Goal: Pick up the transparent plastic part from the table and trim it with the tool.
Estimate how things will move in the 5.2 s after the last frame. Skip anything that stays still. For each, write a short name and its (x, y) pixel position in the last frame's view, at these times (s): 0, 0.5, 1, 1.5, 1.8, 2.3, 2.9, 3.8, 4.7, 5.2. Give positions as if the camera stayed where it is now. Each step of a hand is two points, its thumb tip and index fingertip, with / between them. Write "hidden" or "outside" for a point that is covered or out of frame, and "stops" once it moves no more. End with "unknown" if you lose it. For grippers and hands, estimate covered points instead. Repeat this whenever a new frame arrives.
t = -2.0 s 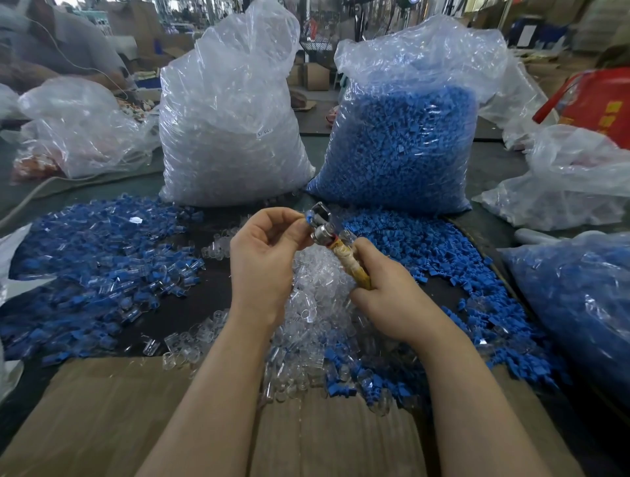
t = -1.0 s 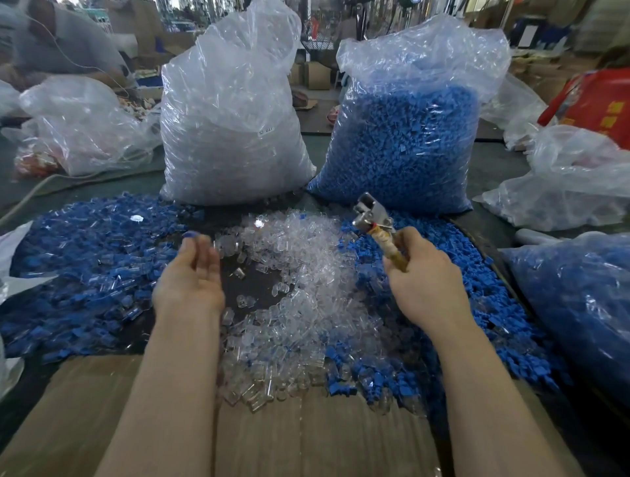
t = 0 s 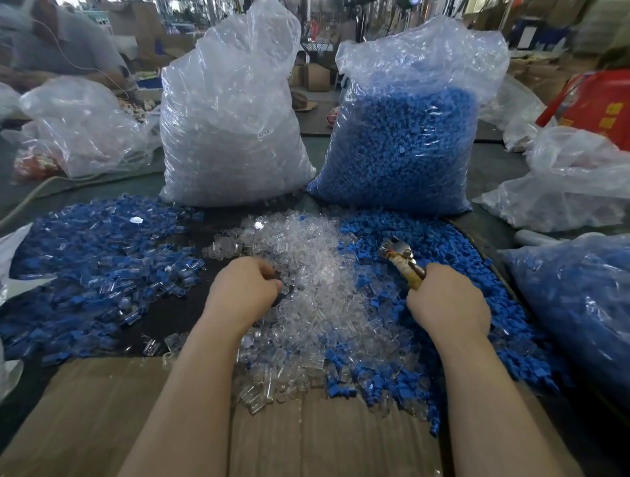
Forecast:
metal cutting pliers with yellowed handle: (404, 265) (403, 250) (382, 230) (396, 213) (389, 208) (378, 209) (359, 215) (360, 218) (348, 245) (349, 246)
small clear and blue plastic part: hidden hidden hidden hidden (344, 237) (353, 231) (338, 234) (344, 233) (316, 222) (319, 219)
left hand: (278, 281)/(276, 272) (288, 286)/(279, 280) (290, 284)/(280, 288) (319, 246)/(309, 244) (341, 244)/(338, 238) (351, 238)/(351, 228) (333, 237)/(334, 233) (337, 238)/(341, 234) (311, 226)/(311, 222) (315, 226)/(315, 221)
right hand: (419, 288)/(426, 288) (414, 274)/(423, 275) (379, 263)/(382, 255) (371, 237)/(372, 241) (362, 233)/(368, 240) (358, 233)/(363, 243) (345, 243)/(345, 247) (344, 241)/(352, 250) (340, 273)/(353, 269) (353, 279)/(356, 270)

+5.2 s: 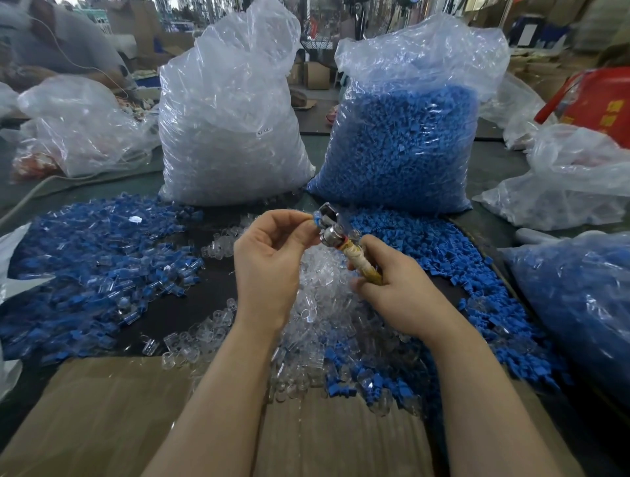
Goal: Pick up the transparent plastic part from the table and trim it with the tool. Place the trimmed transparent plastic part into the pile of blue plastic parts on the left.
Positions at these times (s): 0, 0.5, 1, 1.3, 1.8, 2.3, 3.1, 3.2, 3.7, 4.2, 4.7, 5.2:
metal cutting pliers with yellowed handle: (348, 245) (351, 247) (347, 246) (363, 237) (419, 246) (401, 267) (405, 222) (403, 214) (378, 210) (369, 216) (360, 217) (357, 243)
small clear and blue plastic part: (317, 217) (321, 220) (318, 219) (245, 219) hidden hidden hidden hidden hidden hidden hidden hidden
small clear and blue plastic part: hidden hidden hidden hidden hidden hidden (305, 232) (312, 230) (340, 239) (347, 237) (342, 241) (322, 224)
left hand: (313, 224)/(314, 220) (318, 227)/(316, 222) (315, 225)/(315, 220) (243, 228)/(242, 225) (131, 258)/(129, 253) (275, 274)/(277, 262) (304, 238)/(303, 224) (314, 236)/(310, 224) (340, 246)/(336, 238) (343, 245)/(341, 236) (334, 244)/(333, 238) (319, 229)/(319, 223)
right hand: (352, 278)/(355, 269) (358, 287)/(353, 269) (359, 284)/(357, 274) (361, 265)/(375, 264) (427, 273)/(438, 274) (416, 285)/(423, 279) (391, 247)/(390, 243) (387, 243)/(381, 238) (355, 236)/(360, 236) (349, 237)/(362, 242) (349, 245)/(348, 242) (347, 273)/(350, 266)

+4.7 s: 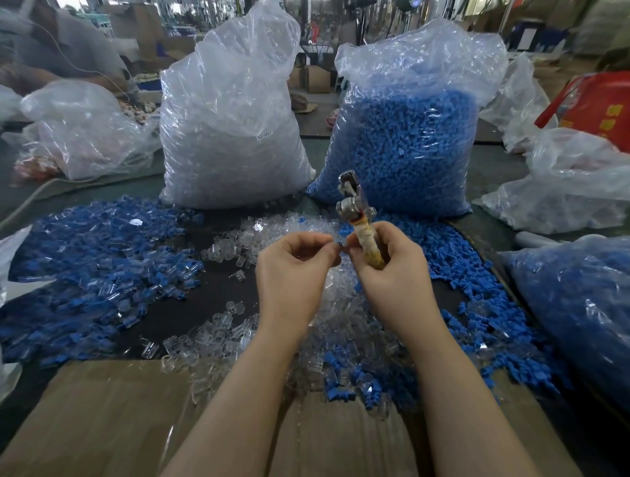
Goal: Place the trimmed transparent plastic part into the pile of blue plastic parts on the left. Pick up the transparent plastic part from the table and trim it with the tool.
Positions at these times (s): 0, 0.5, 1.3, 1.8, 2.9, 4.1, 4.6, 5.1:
metal cutting pliers with yellowed handle: (360, 220) (357, 246) (362, 224) (361, 230) (348, 249) (405, 268) (405, 265) (408, 228)
small clear and blue plastic part: (342, 244) (322, 227) (343, 241) (331, 232) (320, 224) hidden hidden hidden
left hand: (334, 247)/(333, 241) (319, 233)/(319, 227) (338, 247)/(342, 240) (327, 236)/(326, 228) (317, 232)/(316, 225) (265, 270)/(269, 258) (245, 277)/(246, 273) (326, 245)/(314, 241)
right hand: (349, 248)/(348, 245) (347, 276)/(350, 269) (345, 247)/(356, 256) (342, 258)/(353, 261) (347, 279)/(350, 278) (415, 290)/(425, 287) (418, 290)/(428, 288) (387, 250)/(391, 248)

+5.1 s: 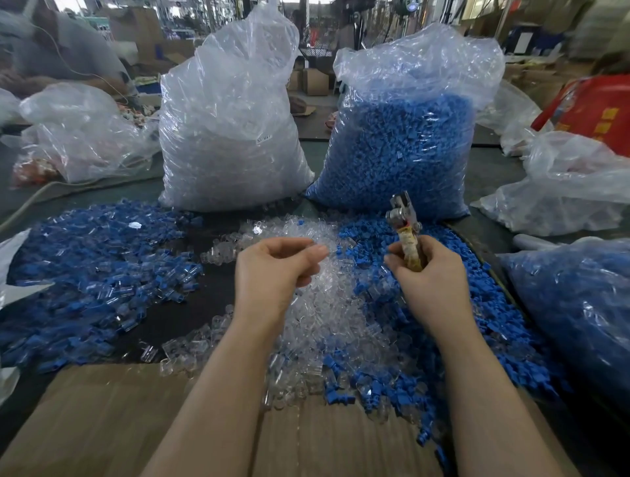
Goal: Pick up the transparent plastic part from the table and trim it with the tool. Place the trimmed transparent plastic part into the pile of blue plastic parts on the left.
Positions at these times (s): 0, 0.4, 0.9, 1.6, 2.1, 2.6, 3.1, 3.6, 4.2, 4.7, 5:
metal cutting pliers with yellowed handle: (407, 231) (378, 229) (383, 226) (376, 227) (364, 231) (367, 242) (355, 255) (355, 256) (384, 252) (416, 270) (406, 271)
small clear and blue plastic part: (322, 245) (329, 239) (327, 243) (350, 248) (350, 251) (326, 235) (327, 231) (327, 233) (194, 241) hidden hidden
left hand: (326, 249)/(314, 244) (334, 243)/(325, 236) (333, 245)/(312, 246) (346, 255)/(346, 248) (348, 258)/(348, 252) (325, 241)/(324, 238) (325, 239)/(326, 236) (325, 240)/(325, 236) (198, 246)/(200, 244) (158, 258)/(159, 249) (258, 266)/(260, 252)
right hand: (387, 253)/(390, 252) (355, 252)/(356, 248) (350, 249)/(361, 245) (351, 251)/(362, 245) (353, 261)/(353, 249) (356, 268)/(352, 262) (345, 284)/(342, 274) (360, 293)/(350, 286) (383, 268)/(386, 263) (422, 293)/(438, 284) (415, 290)/(426, 284)

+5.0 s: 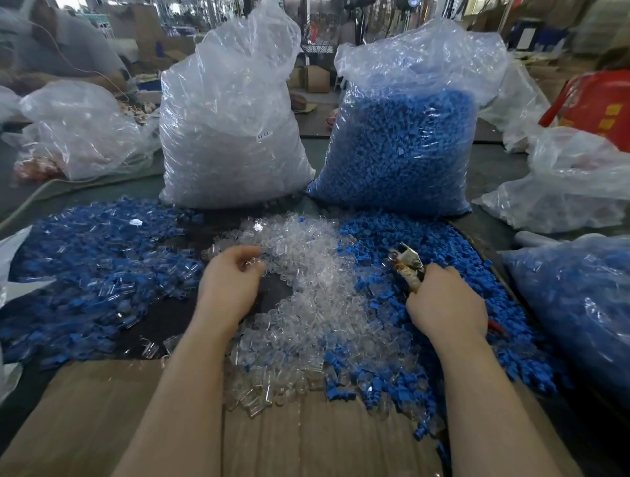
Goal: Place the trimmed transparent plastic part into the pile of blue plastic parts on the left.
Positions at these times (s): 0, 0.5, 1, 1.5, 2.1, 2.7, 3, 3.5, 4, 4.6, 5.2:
metal cutting pliers with yellowed handle: (408, 269) (401, 270) (404, 269) (410, 249) (382, 222) (372, 226) (365, 227) (365, 242) (359, 238) (359, 237) (357, 254)
small clear and blue plastic part: hidden hidden hidden (333, 244) (340, 241) (349, 240) (344, 240) (322, 232) (337, 244) (343, 250) (328, 236)
left hand: (258, 263)/(260, 249) (274, 284)/(271, 277) (297, 266)/(300, 259) (333, 249)/(326, 245) (342, 248)/(336, 244) (346, 247)/(344, 240) (344, 248)/(340, 239) (321, 240)/(320, 235) (333, 248)/(332, 245) (335, 255)/(338, 251) (324, 243)/(324, 235)
right hand: (416, 287)/(427, 281) (411, 288)/(418, 284) (416, 292)/(425, 290) (415, 269)/(422, 268) (357, 239)/(361, 243) (351, 240)/(360, 249) (349, 244)/(351, 246) (353, 262)/(353, 261) (343, 254)/(350, 256) (344, 254)/(348, 252) (345, 277)/(351, 271)

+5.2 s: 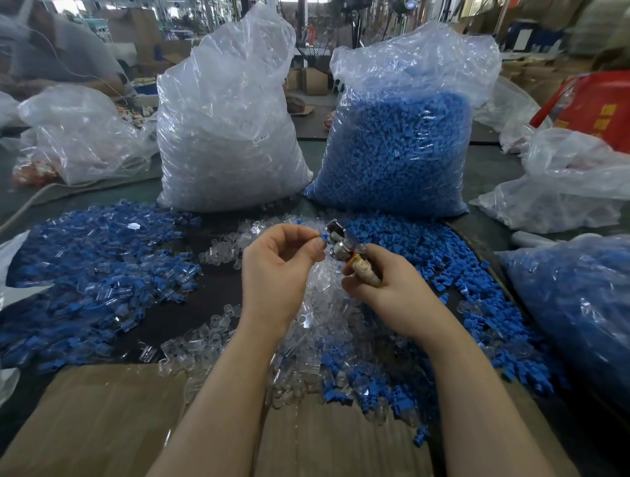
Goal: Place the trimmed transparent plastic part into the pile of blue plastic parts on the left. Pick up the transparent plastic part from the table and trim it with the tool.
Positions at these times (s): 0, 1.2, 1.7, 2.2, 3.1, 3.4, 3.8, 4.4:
metal cutting pliers with yellowed handle: (353, 256) (383, 247) (417, 264) (402, 272) (405, 244) (391, 230) (394, 230) (412, 227)
left hand: (320, 244)/(320, 237) (246, 237)/(246, 233) (151, 261)/(153, 251) (272, 292)/(279, 280) (306, 256)/(305, 240) (320, 262)/(320, 255) (344, 278)/(339, 269) (364, 295)/(367, 282)
right hand: (341, 278)/(347, 272) (380, 263)/(384, 265) (421, 288)/(433, 284) (408, 293)/(419, 284) (398, 257)/(408, 266) (374, 246)/(377, 249) (373, 243)/(378, 249) (387, 238)/(389, 246)

